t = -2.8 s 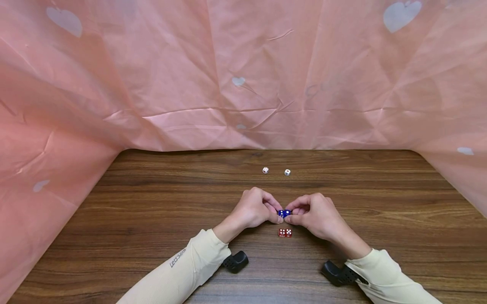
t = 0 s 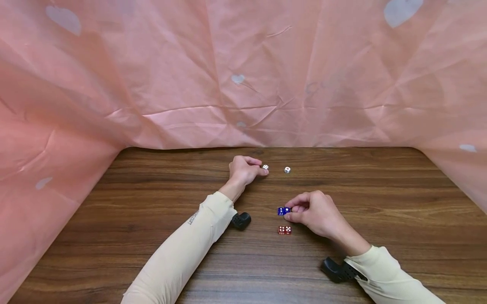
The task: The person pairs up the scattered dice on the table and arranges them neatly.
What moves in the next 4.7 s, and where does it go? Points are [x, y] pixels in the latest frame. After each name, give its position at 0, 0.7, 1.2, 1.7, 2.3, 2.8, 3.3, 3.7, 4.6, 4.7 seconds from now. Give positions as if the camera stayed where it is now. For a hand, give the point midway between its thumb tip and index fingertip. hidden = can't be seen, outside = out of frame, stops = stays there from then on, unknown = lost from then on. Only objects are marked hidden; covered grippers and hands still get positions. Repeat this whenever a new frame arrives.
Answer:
white die: [266, 167] [266, 168] [266, 168] [264, 170] [273, 184] [279, 195] stops
left hand: [270, 168] [272, 170] [272, 170] [270, 172] [279, 186] [285, 196] stops

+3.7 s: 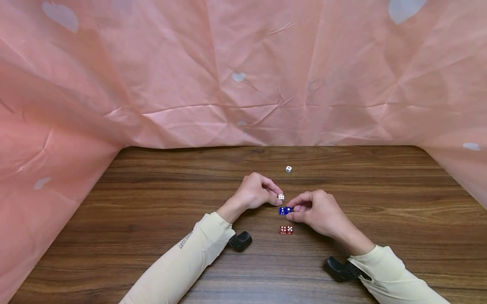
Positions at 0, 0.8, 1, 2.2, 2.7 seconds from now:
right hand: [291, 214] [292, 214] [291, 214] [296, 176] unknown

